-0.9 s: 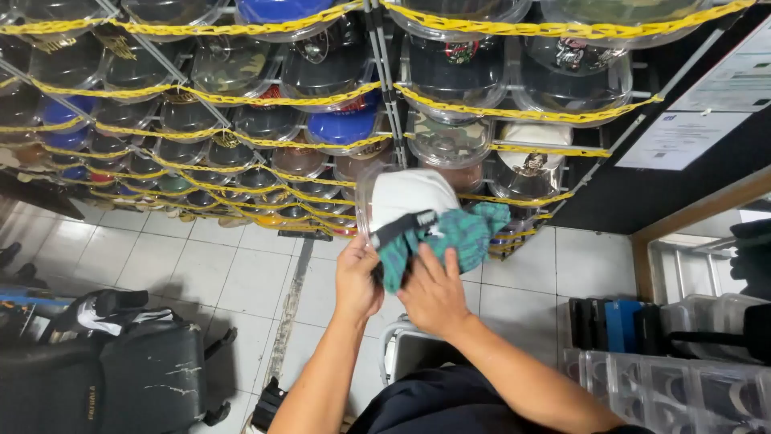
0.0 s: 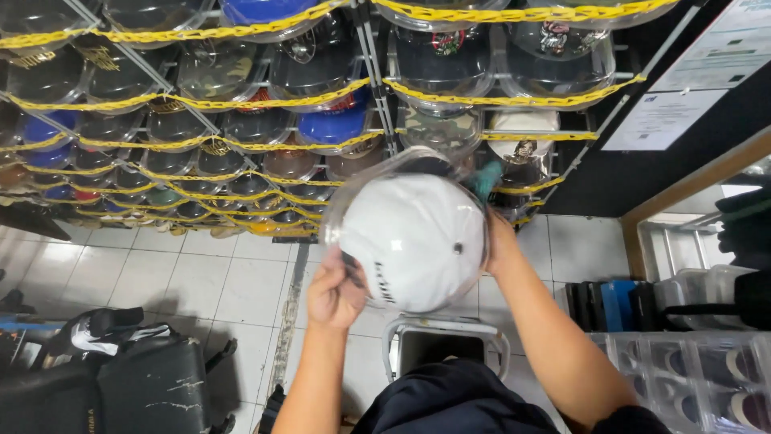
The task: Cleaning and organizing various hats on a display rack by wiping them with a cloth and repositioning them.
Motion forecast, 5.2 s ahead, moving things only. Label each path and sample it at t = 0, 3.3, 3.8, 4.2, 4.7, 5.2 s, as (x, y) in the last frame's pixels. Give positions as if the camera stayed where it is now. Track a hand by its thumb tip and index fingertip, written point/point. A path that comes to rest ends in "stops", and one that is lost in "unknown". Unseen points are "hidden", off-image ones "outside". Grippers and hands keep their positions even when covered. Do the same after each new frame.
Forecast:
green plaid cloth: (485, 181) (481, 174) (484, 179) (476, 188) (482, 185) (498, 197)
white cap with red logo in clear case: (410, 236) (536, 128) stops
yellow plastic chain: (496, 136) (496, 136) (504, 160) (498, 162) (507, 163) (498, 183)
right hand: (485, 201)/(465, 200) (509, 154)/(501, 155) (514, 162)/(495, 155) (505, 176)/(498, 174) (534, 167)/(498, 169) (541, 178)/(529, 186)

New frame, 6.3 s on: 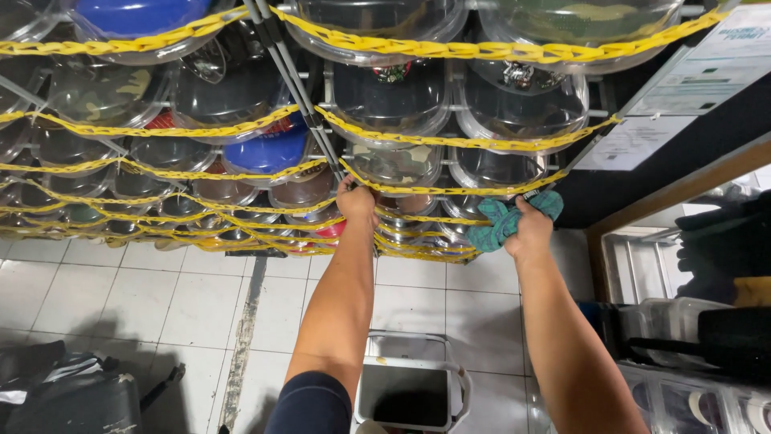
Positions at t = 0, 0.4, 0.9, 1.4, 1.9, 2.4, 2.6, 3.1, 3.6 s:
green plaid cloth: (506, 222) (485, 248) (394, 330) (363, 348) (386, 337) (385, 356) (404, 366) (461, 363) (506, 348)
left hand: (364, 190)/(356, 178) (393, 226)/(384, 223) (351, 315)/(356, 308) (289, 310)/(307, 318) (339, 359)/(337, 341) (333, 326)/(339, 333) (367, 334)/(367, 333) (434, 328)/(440, 338) (480, 384)/(465, 353)
right hand: (513, 193)/(516, 195) (486, 241)/(484, 236) (427, 317)/(430, 307) (432, 317)/(425, 328) (434, 319)/(448, 305) (409, 360)/(417, 347) (422, 358)/(425, 345) (463, 357)/(460, 352) (501, 341)/(510, 333)

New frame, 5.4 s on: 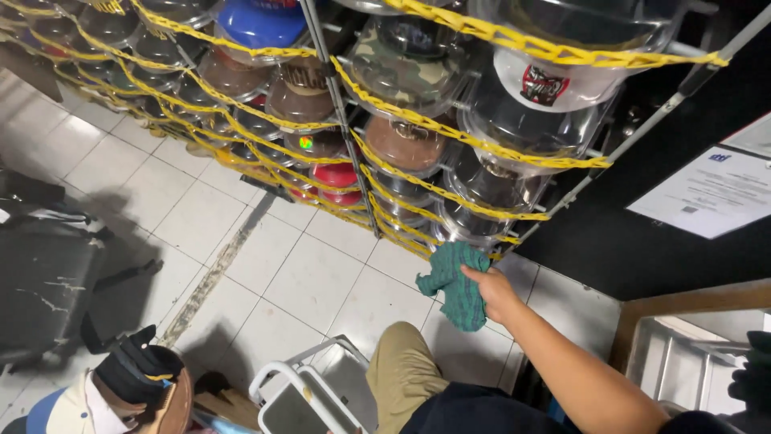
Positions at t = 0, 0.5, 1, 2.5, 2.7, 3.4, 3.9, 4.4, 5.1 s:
green plaid cloth: (458, 282) (477, 280) (494, 289) (472, 264) (426, 276) (378, 217) (333, 218) (333, 227) (341, 227)
cream cap with yellow sun in clear case: (496, 180) (496, 180) (496, 180) (406, 247) (412, 237) (377, 254) (353, 228) (301, 221) (309, 228)
yellow plastic chain: (443, 193) (443, 193) (435, 219) (445, 190) stops
right hand: (459, 265)/(461, 266) (470, 265)/(472, 266) (508, 282)/(511, 288) (445, 275)/(437, 287) (394, 322)/(395, 295) (339, 275)/(341, 218) (292, 310)/(308, 241) (346, 211)/(344, 179) (349, 206)/(347, 203)

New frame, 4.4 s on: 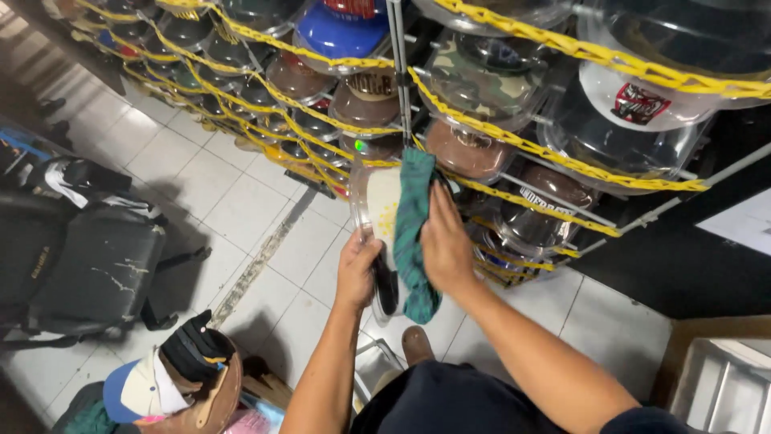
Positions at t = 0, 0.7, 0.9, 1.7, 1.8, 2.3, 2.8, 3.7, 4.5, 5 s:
green plaid cloth: (416, 235) (421, 235) (419, 229) (465, 247) (455, 263) (453, 234) (481, 251) (449, 265) (445, 270) (469, 277)
cream cap with yellow sun in clear case: (390, 229) (393, 235) (387, 222) (382, 227) (381, 222) (385, 225) (417, 237) (406, 220) (371, 210) (386, 230)
left hand: (381, 238)/(384, 222) (385, 250)/(386, 234) (380, 240)/(380, 224) (343, 232)/(351, 215) (340, 231)/(347, 224) (345, 228)/(352, 216) (366, 237)/(372, 225) (375, 247)/(372, 233) (323, 239)/(333, 211) (309, 224)/(317, 212)
right hand: (428, 220)/(429, 189) (431, 215)/(428, 212) (428, 222)/(425, 219) (418, 173)/(409, 165) (424, 179)/(418, 172) (454, 183)/(459, 180) (481, 207)/(484, 204) (413, 301)/(429, 260) (468, 244)/(463, 236) (460, 243)/(458, 229)

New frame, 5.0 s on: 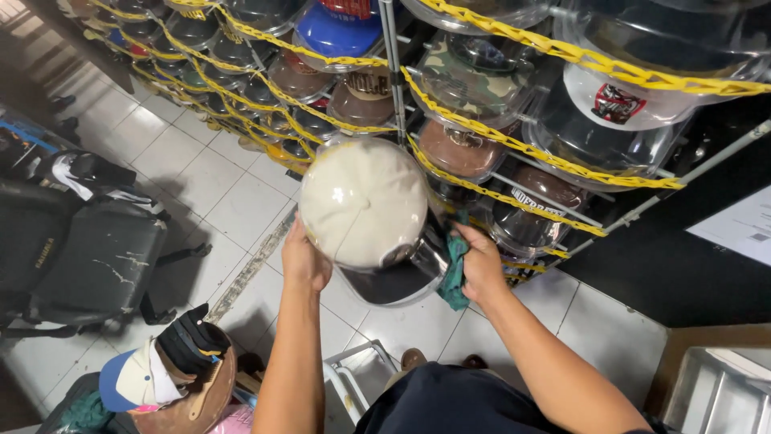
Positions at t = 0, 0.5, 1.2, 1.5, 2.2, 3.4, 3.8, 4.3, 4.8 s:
green plaid cloth: (454, 269) (462, 233) (413, 225) (451, 216) (407, 205) (393, 208) (420, 174) (439, 204) (426, 258)
cream cap with yellow sun in clear case: (373, 219) (390, 241) (402, 277) (393, 255) (378, 259) (409, 266) (389, 252) (395, 232) (383, 225)
left hand: (301, 214)/(310, 203) (325, 225)/(337, 229) (397, 224)/(383, 231) (308, 213)/(316, 217) (327, 200)/(331, 212) (364, 243)/(356, 236) (344, 268)/(360, 227) (366, 269)/(370, 221) (345, 262)/(351, 239)
right hand: (447, 236)/(445, 223) (444, 190)/(443, 184) (407, 209)/(401, 211) (454, 200)/(444, 198) (417, 210)/(410, 208) (397, 200)/(392, 210) (453, 160)/(438, 158) (419, 185)/(409, 177) (408, 248)/(446, 223)

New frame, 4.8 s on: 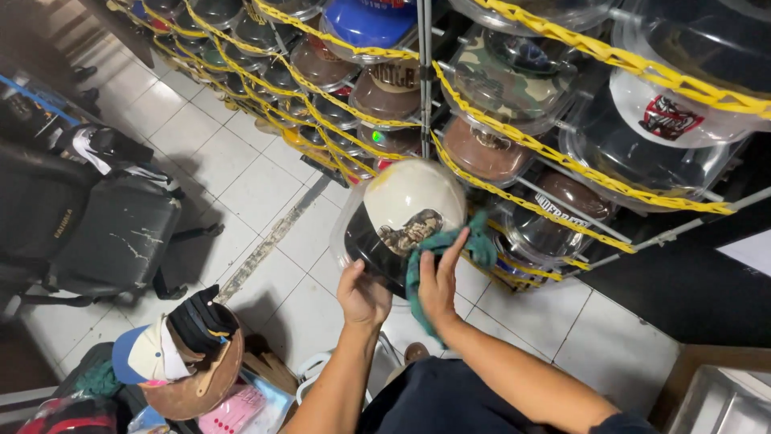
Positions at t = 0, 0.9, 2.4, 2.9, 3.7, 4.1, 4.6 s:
green plaid cloth: (443, 263) (419, 278) (432, 149) (428, 261) (420, 250) (467, 227) (471, 278)
cream cap with yellow sun in clear case: (401, 227) (385, 217) (418, 243) (404, 248) (359, 203) (365, 203) (394, 234)
left hand: (361, 262)/(367, 238) (323, 261)/(336, 238) (394, 289)/(399, 285) (392, 290)/(399, 288) (342, 229)/(338, 217) (311, 228)/(337, 205) (332, 242)/(364, 227)
right hand: (425, 251)/(466, 228) (401, 339)/(411, 312) (434, 173)/(416, 176) (383, 263)/(399, 259) (391, 285)/(395, 239) (454, 239)/(423, 233) (484, 259)/(468, 261)

